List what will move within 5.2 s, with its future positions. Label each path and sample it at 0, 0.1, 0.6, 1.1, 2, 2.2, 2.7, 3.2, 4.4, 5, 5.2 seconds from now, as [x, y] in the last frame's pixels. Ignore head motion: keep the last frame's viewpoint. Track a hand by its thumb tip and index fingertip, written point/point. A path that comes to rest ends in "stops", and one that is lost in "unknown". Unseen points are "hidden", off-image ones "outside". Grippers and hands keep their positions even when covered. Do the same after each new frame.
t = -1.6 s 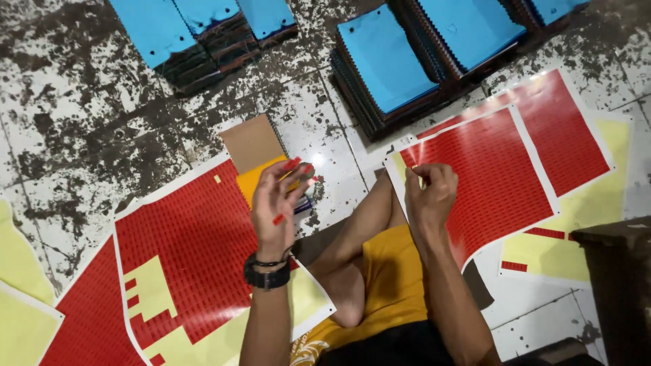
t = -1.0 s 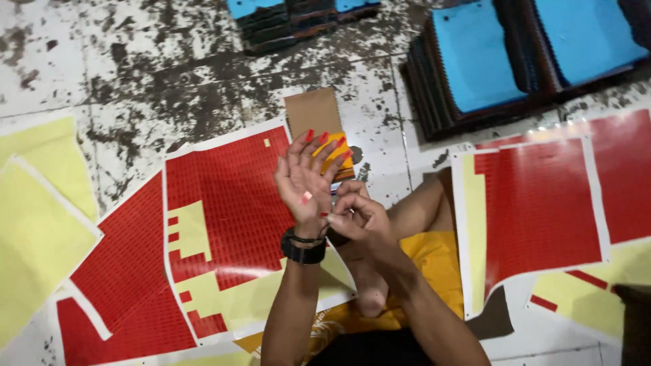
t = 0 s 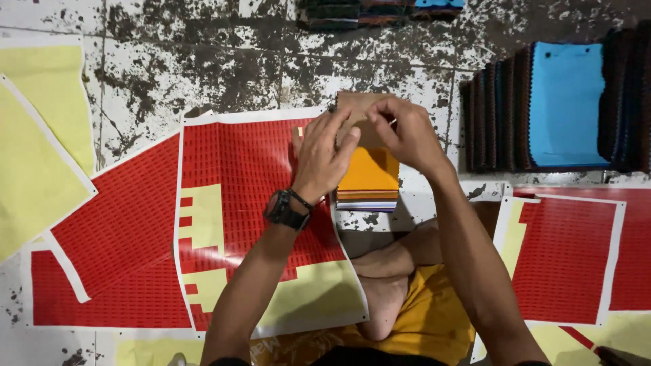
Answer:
small red sticker: hidden hidden [338, 115] [346, 103] [348, 100] [348, 100] hidden hidden hidden hidden hidden
left hand: [355, 133]/[348, 109] [345, 123]/[333, 93] [329, 130]/[340, 113] [333, 125]/[342, 115] [322, 118]/[335, 93] [309, 113]/[317, 88] [329, 109]/[339, 81] [328, 112]/[327, 70] [318, 116]/[329, 89] [335, 103]/[343, 78] [335, 104]/[343, 79]
right hand: [370, 116]/[370, 113] [370, 112]/[370, 109] [351, 124]/[350, 121] [348, 108]/[347, 108] [361, 98]/[365, 99] [362, 108]/[369, 106] [359, 108]/[354, 104] [362, 109]/[359, 110] [364, 101]/[367, 105] [362, 116]/[358, 110] [361, 114]/[357, 110]

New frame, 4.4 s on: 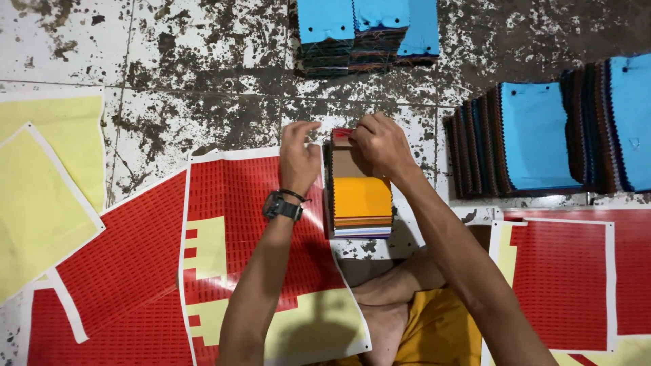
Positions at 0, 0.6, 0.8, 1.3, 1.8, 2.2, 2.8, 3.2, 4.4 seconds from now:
small red sticker: hidden [342, 151] [341, 152] hidden hidden hidden [343, 141] [342, 135] hidden
left hand: [312, 149]/[321, 126] [328, 137]/[334, 116] [327, 138]/[334, 117] [316, 145]/[329, 137] [326, 146]/[337, 140] [307, 140]/[308, 110] [324, 137]/[331, 116] [326, 150]/[337, 139] [337, 118]/[344, 116]
right hand: [354, 136]/[357, 139] [352, 148]/[348, 144] [351, 147]/[347, 143] [349, 141]/[347, 141] [355, 135]/[354, 121] [357, 149]/[360, 146] [350, 147]/[347, 146] [349, 140]/[346, 140] [344, 159]/[340, 156]

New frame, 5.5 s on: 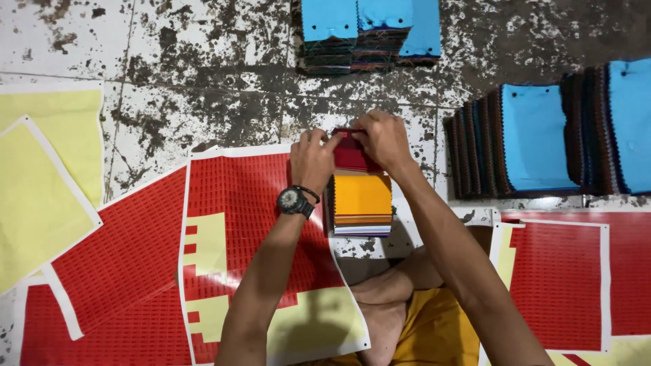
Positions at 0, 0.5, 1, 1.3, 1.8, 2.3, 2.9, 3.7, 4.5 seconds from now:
small red sticker: hidden hidden hidden [342, 148] [342, 135] [344, 134] hidden hidden hidden
left hand: [328, 148]/[340, 138] [327, 125]/[337, 115] [322, 111]/[347, 109] [303, 115]/[316, 113] [325, 145]/[333, 140] [327, 149]/[340, 139] [332, 144]/[335, 149] [330, 147]/[336, 140] [336, 157]/[345, 142]
right hand: [356, 134]/[359, 130] [347, 162]/[343, 157] [342, 161]/[337, 160] [351, 151]/[346, 154] [350, 143]/[350, 144] [358, 136]/[359, 132] [365, 172]/[354, 145] [362, 150]/[358, 139] [364, 230]/[358, 207]

